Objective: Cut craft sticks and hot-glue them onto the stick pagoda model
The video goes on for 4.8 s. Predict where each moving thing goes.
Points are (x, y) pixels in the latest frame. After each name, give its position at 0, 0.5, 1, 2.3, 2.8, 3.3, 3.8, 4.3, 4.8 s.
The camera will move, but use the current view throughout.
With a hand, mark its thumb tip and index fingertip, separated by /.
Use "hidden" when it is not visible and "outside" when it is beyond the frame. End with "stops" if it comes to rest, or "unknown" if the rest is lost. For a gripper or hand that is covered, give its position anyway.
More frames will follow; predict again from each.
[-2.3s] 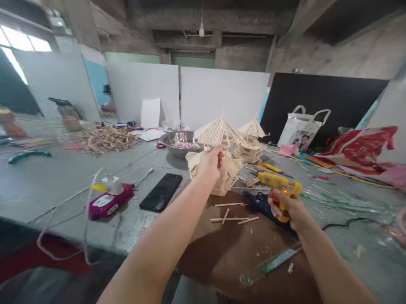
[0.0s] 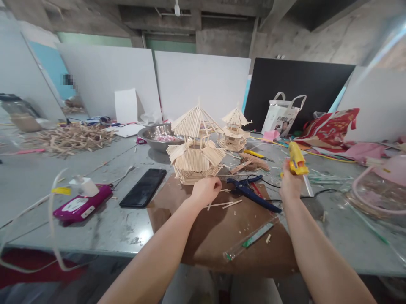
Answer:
yellow hot glue gun: (297, 160) (288, 165) (281, 168) (274, 169) stops
thin wooden craft stick: (220, 204) (220, 204) (220, 204) (200, 141) (201, 137) (201, 134) stops
left hand: (220, 187)/(220, 187) (218, 187)/(215, 189) (214, 190)/(214, 192) (201, 150)/(206, 151) (201, 145)/(205, 147) (202, 143)/(206, 145) (202, 143)/(205, 143) stops
right hand: (285, 163)/(287, 162) (275, 169)/(283, 168) (274, 169)/(278, 170) (269, 171)/(270, 168) stops

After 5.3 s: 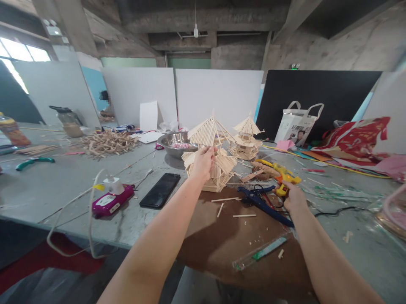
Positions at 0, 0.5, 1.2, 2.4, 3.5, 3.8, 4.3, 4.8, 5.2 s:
yellow hot glue gun: (285, 177) (288, 178) (275, 173) (278, 180) stops
blue-handled cutter: (258, 198) (258, 198) (258, 198) (291, 174) (275, 180) (273, 180) (282, 182) (264, 187) (252, 192)
thin wooden craft stick: (213, 140) (230, 166) (234, 172) (239, 175) (234, 173) (237, 175) (244, 177) (237, 172) (247, 179)
left hand: (214, 147)/(217, 151) (230, 174)/(232, 179) (232, 179)/(235, 185) (234, 182)/(237, 187) (232, 181)/(235, 186) (235, 183)/(238, 189) (240, 185)/(243, 192) (234, 181)/(236, 187) (240, 188)/(244, 191)
right hand: (281, 182)/(283, 180) (284, 182)/(286, 181) (275, 179)/(277, 183) (285, 180)/(283, 184) (274, 187)/(267, 198) (272, 186)/(258, 188) (270, 195)/(259, 188) (265, 196)/(264, 184) (260, 205)/(255, 189)

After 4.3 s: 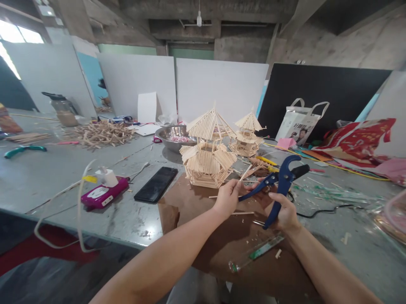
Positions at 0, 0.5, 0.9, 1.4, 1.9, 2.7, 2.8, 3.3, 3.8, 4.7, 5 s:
blue-handled cutter: (283, 181) (263, 185) (251, 190) stops
thin wooden craft stick: (244, 174) (237, 168) (246, 176) stops
left hand: (240, 183)/(242, 190) (233, 178)/(235, 185) (239, 186)/(243, 189) (241, 187)/(245, 191) (241, 186)/(245, 190) (242, 187)/(247, 190) (242, 187)/(247, 191) (242, 187)/(245, 186) (246, 187)/(249, 192) (243, 188)/(243, 197) (241, 187)/(244, 189)
right hand: (270, 193)/(258, 187) (264, 195)/(263, 182) (259, 203)/(254, 187) (257, 203)/(255, 192) stops

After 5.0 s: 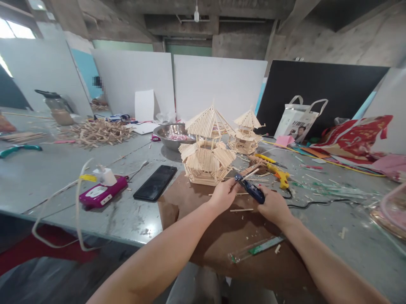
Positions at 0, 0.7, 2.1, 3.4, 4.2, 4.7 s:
blue-handled cutter: (252, 189) (253, 191) (265, 190) (272, 193) (256, 191) (252, 189)
thin wooden craft stick: (247, 176) (249, 178) (257, 180) (245, 188) (253, 179) (250, 176)
left hand: (241, 184)/(244, 186) (242, 187)/(242, 196) (219, 167)/(212, 156) (232, 184)/(234, 172) (241, 190)/(244, 191) (243, 185)/(243, 195)
right hand: (258, 201)/(255, 191) (257, 202)/(252, 191) (261, 196)/(265, 191) (266, 200)/(270, 194) (258, 200)/(255, 189) (257, 199)/(253, 187)

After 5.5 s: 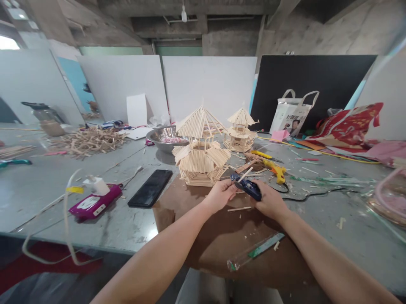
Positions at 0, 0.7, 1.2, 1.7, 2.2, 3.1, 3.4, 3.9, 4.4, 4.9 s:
thin wooden craft stick: (244, 176) (245, 178) (246, 180) (244, 179) (244, 177) (239, 172) (237, 180) (241, 193) stops
left hand: (240, 186)/(241, 192) (240, 188)/(241, 196) (238, 191)/(239, 200) (239, 188)/(238, 195) (240, 186)/(242, 192) (231, 180)/(233, 189) (233, 185)/(232, 192) (238, 194)/(237, 196) (241, 196)/(237, 197) (239, 196)/(236, 199)
right hand: (254, 198)/(249, 183) (254, 199)/(249, 186) (253, 202)/(249, 191) (254, 201)/(251, 193) (254, 198)/(248, 184) (250, 197)/(256, 182) (249, 193)/(253, 181) (245, 194)/(243, 193) (245, 195)/(243, 197) (245, 195)/(245, 199)

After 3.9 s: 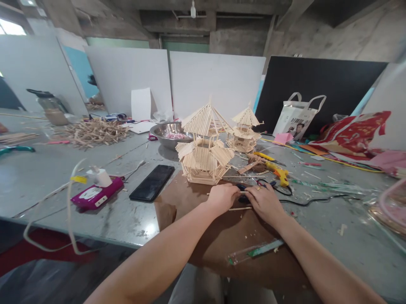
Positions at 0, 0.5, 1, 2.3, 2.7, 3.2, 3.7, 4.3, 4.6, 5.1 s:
thin wooden craft stick: (242, 193) (243, 193) (243, 194) (247, 195) (246, 190) (216, 144) (213, 133) (213, 128) stops
left hand: (239, 194)/(238, 195) (243, 195)/(239, 196) (241, 196)/(237, 199) (244, 196)/(242, 197) (242, 193)/(242, 195) (220, 150)/(218, 155) (212, 137)/(212, 142) (212, 132)/(212, 138) stops
right hand: (247, 194)/(245, 193) (246, 195)/(245, 197) (247, 195)/(247, 199) (249, 197)/(246, 180) (254, 189)/(253, 179) (254, 190)/(252, 182) (253, 192)/(250, 186) (252, 193)/(249, 188) stops

